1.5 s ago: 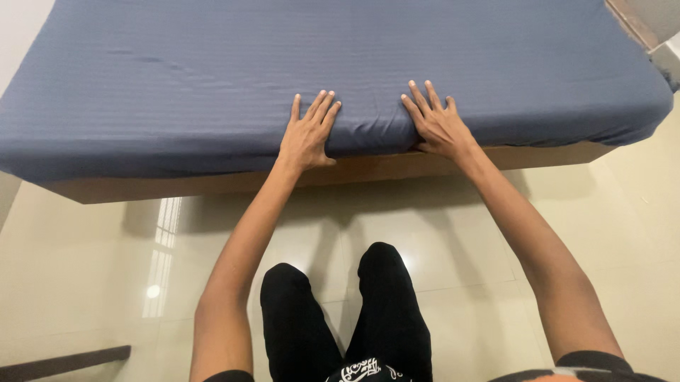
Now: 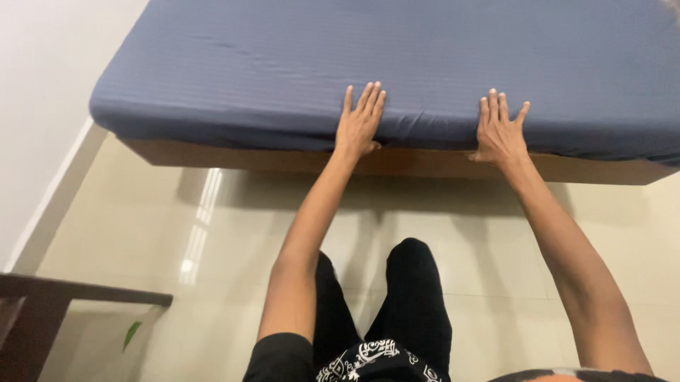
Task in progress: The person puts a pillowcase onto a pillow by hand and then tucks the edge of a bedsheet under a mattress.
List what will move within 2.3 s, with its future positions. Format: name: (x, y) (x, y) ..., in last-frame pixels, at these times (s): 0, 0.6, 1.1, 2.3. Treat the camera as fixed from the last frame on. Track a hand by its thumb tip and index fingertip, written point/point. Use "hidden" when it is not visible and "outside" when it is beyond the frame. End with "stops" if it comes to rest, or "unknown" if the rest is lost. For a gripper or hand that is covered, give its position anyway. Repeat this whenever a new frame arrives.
blue striped bedsheet: (409, 66) (404, 51) (399, 54) (382, 53)
left hand: (376, 153)/(382, 95) (340, 134)/(335, 81) (330, 125)/(336, 75) (310, 108)/(331, 77)
right hand: (464, 161)/(480, 101) (362, 136)/(349, 92) (356, 131)/(351, 94) (353, 120)/(338, 76)

